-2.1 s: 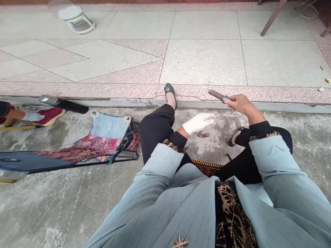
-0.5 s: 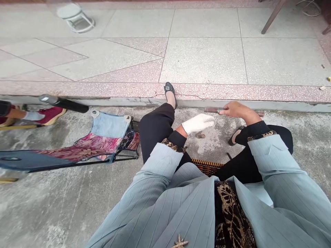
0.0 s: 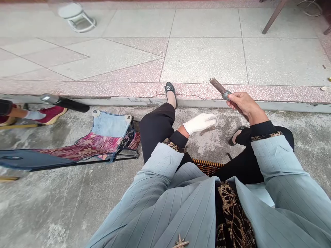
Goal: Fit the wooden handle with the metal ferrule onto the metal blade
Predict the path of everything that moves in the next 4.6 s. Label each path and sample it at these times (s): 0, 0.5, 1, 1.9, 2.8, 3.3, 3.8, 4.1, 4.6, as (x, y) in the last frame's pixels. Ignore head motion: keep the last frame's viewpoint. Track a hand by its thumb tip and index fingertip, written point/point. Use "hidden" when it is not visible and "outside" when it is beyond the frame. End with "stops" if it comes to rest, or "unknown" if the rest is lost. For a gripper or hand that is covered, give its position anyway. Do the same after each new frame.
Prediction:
wooden handle with metal ferrule: (230, 99) (228, 101) (226, 104) (229, 101) (219, 133) (231, 106) (224, 112) (232, 116) (226, 108)
curved rusty metal blade: (207, 130) (208, 131) (207, 132) (199, 136) (204, 127) (203, 138) (203, 140) (203, 138) (203, 134)
left hand: (216, 121)/(215, 125) (213, 120)/(213, 123) (214, 119)/(212, 123) (217, 124)/(216, 128) (210, 109)/(209, 112) (217, 126)/(215, 129) (214, 122)/(212, 126) (213, 130)/(211, 132) (214, 124)/(213, 129)

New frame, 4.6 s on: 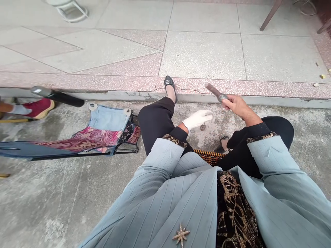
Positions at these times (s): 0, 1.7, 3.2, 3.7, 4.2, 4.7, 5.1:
wooden handle with metal ferrule: (226, 101) (230, 112) (228, 115) (234, 94) (224, 129) (224, 107) (223, 130)
curved rusty metal blade: (203, 127) hidden (202, 132) (199, 130) (196, 120) (194, 111) (194, 111)
right hand: (222, 100)/(222, 105) (218, 114)/(222, 113) (217, 118)/(224, 119) (234, 89)/(230, 98) (220, 130)/(228, 129) (219, 108)/(225, 112) (220, 132)/(226, 131)

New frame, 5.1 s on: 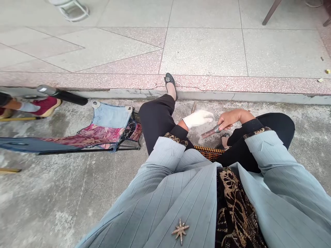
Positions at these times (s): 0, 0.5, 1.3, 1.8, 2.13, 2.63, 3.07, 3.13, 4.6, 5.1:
wooden handle with metal ferrule: (222, 127) (227, 106) (226, 101) (226, 124) (232, 93) (226, 118) (228, 98) (229, 97) (223, 107) (226, 116)
curved rusty metal blade: (193, 107) (193, 107) (193, 107) (193, 107) (193, 107) hidden hidden hidden (206, 126) (201, 127)
left hand: (211, 116)/(210, 119) (213, 117)/(212, 121) (214, 120)/(212, 122) (212, 123)/(210, 124) (213, 111)/(211, 115) (210, 115)/(208, 120) (216, 113)/(214, 117) (216, 114)/(213, 118) (211, 105)/(209, 111) (212, 117)/(210, 120)
right hand: (219, 128)/(226, 128) (219, 106)/(225, 110) (224, 98)/(226, 105) (219, 129)/(225, 128) (229, 91)/(229, 99) (218, 121)/(227, 123) (226, 96)/(226, 103) (225, 94)/(227, 101) (218, 111)/(221, 115) (218, 119)/(224, 121)

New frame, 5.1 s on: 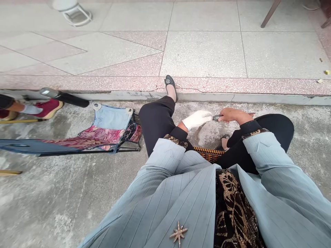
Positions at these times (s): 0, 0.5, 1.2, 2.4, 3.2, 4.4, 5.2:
wooden handle with metal ferrule: (226, 117) (233, 91) (222, 123) (229, 94) (231, 93) (235, 91) (235, 87)
right hand: (218, 121)/(223, 122) (229, 89)/(230, 95) (222, 129)/(225, 129) (223, 94)/(224, 98) (226, 92)/(227, 97) (229, 86)/(231, 93) (235, 86)/(233, 91)

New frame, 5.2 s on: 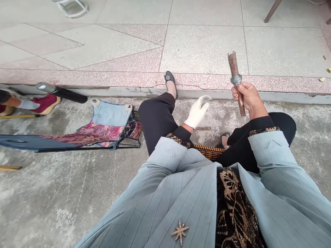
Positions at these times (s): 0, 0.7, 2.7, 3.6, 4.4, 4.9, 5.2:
wooden handle with metal ferrule: (237, 84) (223, 121) (227, 121) (228, 109) (236, 91) (226, 113) (240, 90)
left hand: (208, 103)/(211, 100) (207, 106)/(210, 106) (205, 104)/(207, 105) (206, 107)/(210, 108) (212, 116)/(216, 119) (202, 102)/(205, 103) (214, 114)/(217, 116)
right hand: (237, 84)/(235, 88) (221, 114)/(220, 113) (225, 121)/(225, 118) (223, 112)/(225, 110) (232, 86)/(232, 92) (224, 113)/(224, 112) (236, 83)/(236, 89)

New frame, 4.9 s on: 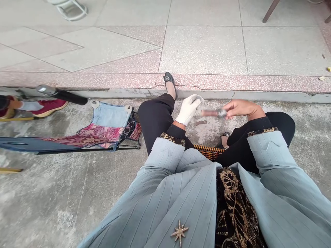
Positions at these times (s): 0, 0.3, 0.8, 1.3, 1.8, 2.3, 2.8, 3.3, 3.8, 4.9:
wooden handle with metal ferrule: (226, 113) (239, 90) (223, 119) (239, 91) (226, 118) (231, 93) (225, 108) (228, 95) (224, 115) (234, 91)
curved rusty metal blade: (201, 123) (203, 126) (202, 127) (201, 130) (198, 126) (200, 126) (199, 126) (203, 128) (200, 127) (198, 127)
left hand: (201, 102)/(205, 104) (213, 114)/(216, 116) (200, 101)/(204, 103) (213, 114)/(215, 117) (200, 102)/(203, 103) (213, 116)/(214, 118) (206, 105)/(208, 107) (212, 116)/(214, 118) (208, 109)/(210, 112) (214, 113)/(212, 117)
right hand: (224, 113)/(223, 112) (234, 83)/(235, 89) (223, 121)/(223, 119) (235, 83)/(236, 90) (224, 116)/(224, 114) (225, 92)/(227, 96) (224, 111)/(223, 111) (223, 96)/(225, 98) (225, 119)/(222, 120) (230, 89)/(231, 94)

